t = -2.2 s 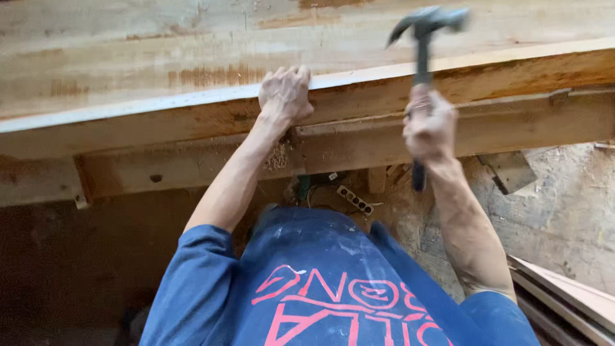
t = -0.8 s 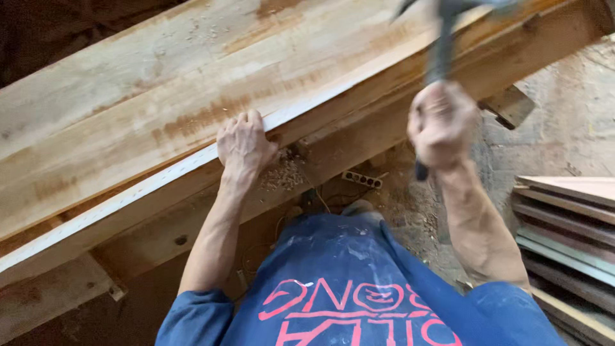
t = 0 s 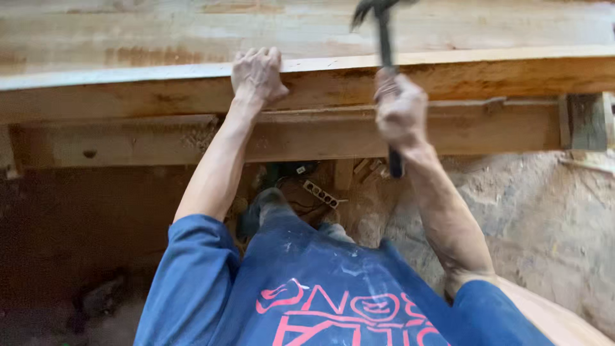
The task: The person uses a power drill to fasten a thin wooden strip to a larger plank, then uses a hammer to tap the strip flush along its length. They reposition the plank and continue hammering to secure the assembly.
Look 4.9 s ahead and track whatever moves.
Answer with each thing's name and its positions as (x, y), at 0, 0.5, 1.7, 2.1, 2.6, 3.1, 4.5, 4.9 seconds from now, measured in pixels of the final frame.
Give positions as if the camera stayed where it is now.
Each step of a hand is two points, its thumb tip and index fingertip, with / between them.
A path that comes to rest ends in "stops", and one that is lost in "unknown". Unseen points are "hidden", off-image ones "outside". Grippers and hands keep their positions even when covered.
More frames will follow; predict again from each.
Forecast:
claw hammer: (388, 67) (358, 75) (430, 89) (462, 90) (490, 86) (501, 80) (507, 87) (519, 88)
orange-stained wooden plank: (288, 85) (275, 87) (325, 88) (346, 85) (356, 86) (352, 85) (356, 86) (364, 87)
left hand: (278, 88)/(271, 71) (271, 77)/(272, 64) (330, 89)/(328, 65) (363, 85)/(359, 60) (394, 93)/(385, 67) (388, 78)/(393, 55) (394, 86)/(400, 63) (426, 82)/(422, 61)
right hand: (378, 82)/(378, 95) (354, 91)/(354, 101) (423, 90)/(424, 106) (465, 82)/(459, 100) (487, 94)/(480, 110) (500, 86)/(490, 102) (502, 91)/(493, 107) (525, 88)/(519, 102)

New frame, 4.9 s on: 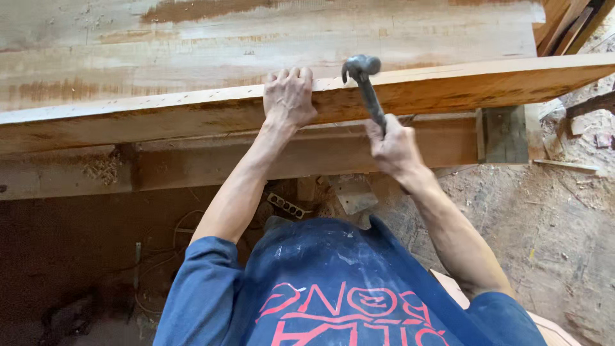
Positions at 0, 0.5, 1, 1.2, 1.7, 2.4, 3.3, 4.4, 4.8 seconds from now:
claw hammer: (375, 108) (378, 97) (422, 96) (437, 99) (525, 133) (560, 43) outside (490, 102) (482, 105)
orange-stained wooden plank: (240, 110) (237, 107) (243, 110) (237, 111) (238, 111) (241, 109) (258, 103) (263, 105) (263, 105)
left hand: (310, 99)/(300, 78) (305, 104)/(303, 80) (312, 107)/(300, 82) (311, 104)/(302, 79) (314, 108)/(308, 80) (339, 101)/(340, 83) (363, 101)/(365, 66) (390, 96)/(392, 70) (389, 92)/(394, 70)
right hand: (375, 109)/(382, 121) (375, 114)/(382, 130) (418, 117)/(416, 135) (411, 119)/(406, 135) (525, 147)/(502, 143) (522, 82)/(493, 97) (603, 95)/(549, 106) (493, 106)/(479, 130) (486, 103)/(475, 126)

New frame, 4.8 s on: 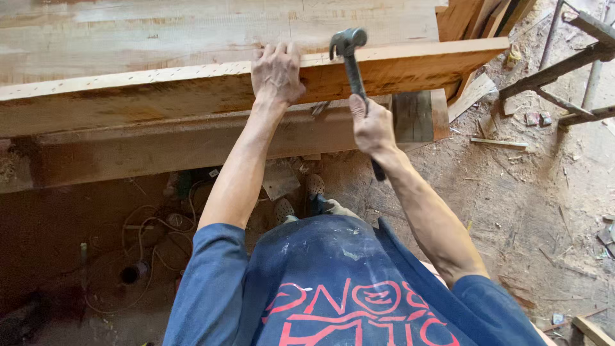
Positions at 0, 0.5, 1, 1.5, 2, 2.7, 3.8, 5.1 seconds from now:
claw hammer: (358, 90) (409, 80) (432, 82) (455, 77) (473, 72) (467, 88) (502, 76) (296, 132)
orange-stained wooden plank: (154, 94) (163, 87) (183, 90) (212, 88) (201, 89) (200, 88) (213, 90) (202, 87)
left hand: (292, 79)/(292, 56) (307, 82)/(298, 53) (352, 75)/(350, 50) (352, 75)/(352, 51) (363, 67)/(362, 55) (365, 70)/(368, 50) (363, 74)/(367, 56) (285, 80)/(287, 52)
right hand: (358, 88)/(358, 110) (410, 82)/(402, 112) (439, 92)/(430, 110) (468, 91)/(456, 115) (479, 90)/(460, 111) (474, 92)/(462, 116) (483, 94)/(463, 117) (309, 137)/(308, 130)

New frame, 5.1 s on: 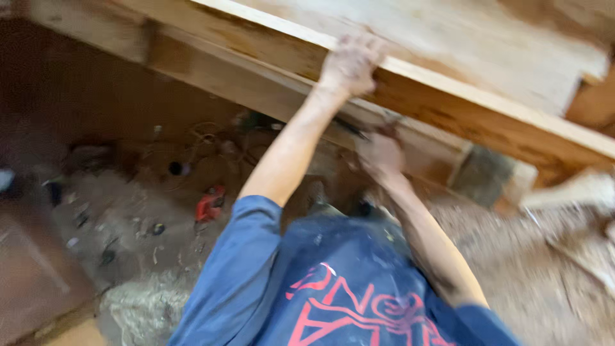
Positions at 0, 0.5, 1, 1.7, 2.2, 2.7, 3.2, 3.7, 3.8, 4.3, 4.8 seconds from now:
orange-stained wooden plank: (288, 46) (260, 57) (340, 71) (324, 53) (370, 46) outside outside outside outside outside outside
left hand: (364, 75)/(380, 50) (404, 91)/(382, 48) (438, 166)/(415, 145) (482, 138)/(448, 158) (490, 124)/(477, 142) (588, 14)/(520, 40) (553, 55)/(504, 73) (564, 38)/(533, 65) (588, 18)/(554, 45) outside (556, 34)/(520, 20)
right hand: (359, 138)/(362, 132) (544, 146)/(547, 152) (586, 110)/(569, 130) (541, 108)/(526, 129) (580, 124)/(588, 96) (574, 76)/(578, 65) (614, 8)/(581, 30) outside outside outside outside

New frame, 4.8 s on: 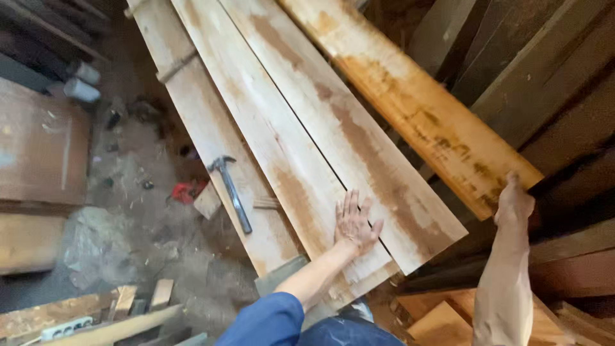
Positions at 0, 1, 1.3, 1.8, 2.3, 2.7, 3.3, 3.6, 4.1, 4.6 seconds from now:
orange-stained wooden plank: (394, 77) outside stops
pale plank with long brown streak: (317, 91) (316, 122) (328, 181) (275, 197) (364, 45) stops
pale plank with small tan patches: (264, 115) (268, 138) (277, 178) (245, 192) (394, 106) (394, 106) (394, 106) (394, 106) (394, 106) (196, 4)
left hand: (380, 227)/(367, 200) (333, 243)/(318, 224) (300, 266)/(287, 246) (261, 287)/(255, 268) (164, 277)/(168, 269) (145, 223)/(149, 219) (110, 120)/(125, 127) (102, 81)/(114, 85) outside/(124, 5) outside
right hand: (513, 175)/(511, 192) (434, 204)/(451, 205) (404, 225)/(418, 228) (351, 250)/(376, 255) (181, 258)/(193, 249) (152, 206)/(163, 200) (125, 124)/(136, 123) (110, 87)/(119, 89) (121, 1)/(126, 6) outside

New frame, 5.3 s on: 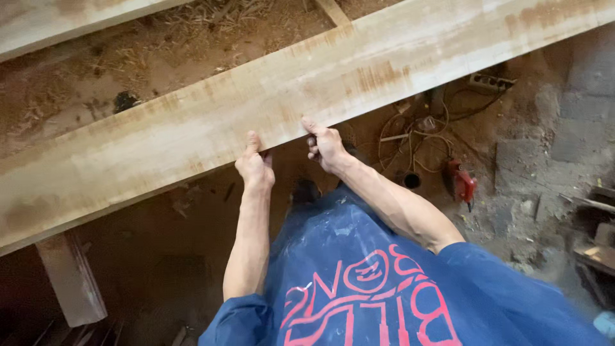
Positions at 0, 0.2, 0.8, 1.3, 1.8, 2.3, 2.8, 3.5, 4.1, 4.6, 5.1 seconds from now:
pale plank with long brown streak: (67, 19) (67, 19) outside outside outside outside outside outside outside outside outside
pale plank with small tan patches: (288, 96) (278, 98) (342, 74) stops
left hand: (250, 132)/(255, 134) (278, 147)/(282, 158) outside outside outside outside outside (322, 24)/outside outside (269, 33)/outside outside
right hand: (305, 121)/(310, 136) (300, 137)/(304, 150) outside outside outside outside outside outside outside outside outside

